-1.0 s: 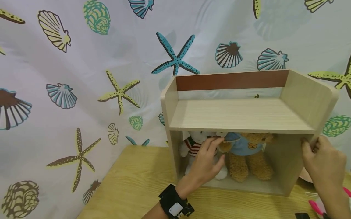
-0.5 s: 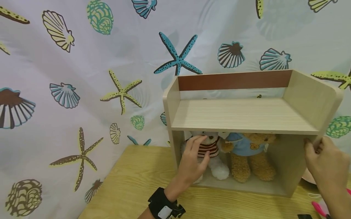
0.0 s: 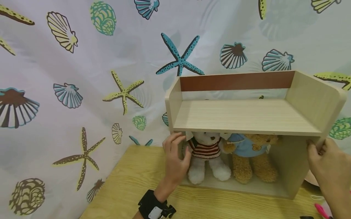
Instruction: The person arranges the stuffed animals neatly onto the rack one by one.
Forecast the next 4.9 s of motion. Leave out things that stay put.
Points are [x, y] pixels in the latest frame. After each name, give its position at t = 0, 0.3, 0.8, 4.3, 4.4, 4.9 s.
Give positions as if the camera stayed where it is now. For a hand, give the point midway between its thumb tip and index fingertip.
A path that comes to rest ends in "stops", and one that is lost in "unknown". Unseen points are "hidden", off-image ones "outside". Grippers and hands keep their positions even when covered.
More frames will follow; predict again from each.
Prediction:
left hand: [187, 140] [175, 134] [177, 132] stops

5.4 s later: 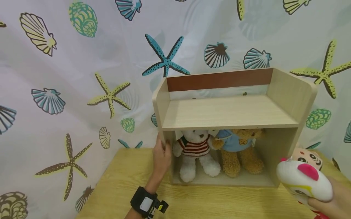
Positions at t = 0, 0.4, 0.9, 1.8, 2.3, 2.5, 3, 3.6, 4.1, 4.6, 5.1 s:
white and pink panda plush with yellow glasses: [306, 186] [296, 178] [285, 168] [252, 139] [234, 128] [227, 122] [213, 106] [199, 92] [193, 90] [186, 89] [183, 86]
right hand: [301, 184] [292, 172] [284, 160] [251, 132] [236, 122] [229, 116] [215, 100] [201, 88] [195, 86] [187, 85] [184, 82]

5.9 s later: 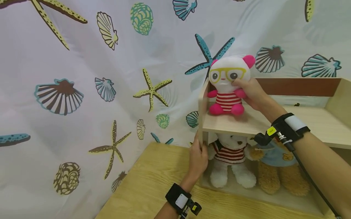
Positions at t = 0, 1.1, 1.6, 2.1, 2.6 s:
right hand: [229, 80] [234, 83] [238, 88] [250, 96] [273, 100]

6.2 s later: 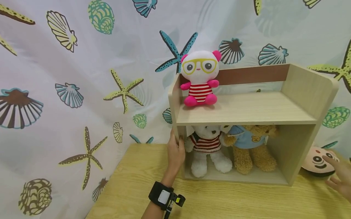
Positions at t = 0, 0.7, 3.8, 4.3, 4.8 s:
Shin-chan boy plush with orange shorts: [319, 162] [322, 161] hidden hidden outside
right hand: [325, 156] [315, 156] unknown

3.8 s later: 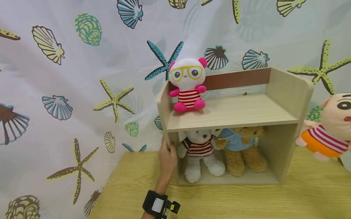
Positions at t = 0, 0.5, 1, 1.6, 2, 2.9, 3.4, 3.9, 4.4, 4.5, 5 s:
Shin-chan boy plush with orange shorts: hidden hidden [307, 115] [295, 100] [280, 90] [267, 83] [263, 82] [260, 81] [258, 81] stops

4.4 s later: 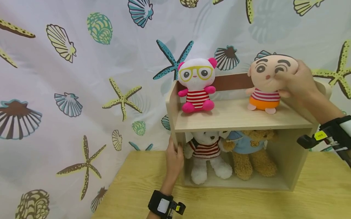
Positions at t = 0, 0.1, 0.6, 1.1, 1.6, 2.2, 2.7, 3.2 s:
right hand: [273, 70] [272, 70] [270, 70] [267, 70] [276, 69] [282, 74] [285, 81] unknown

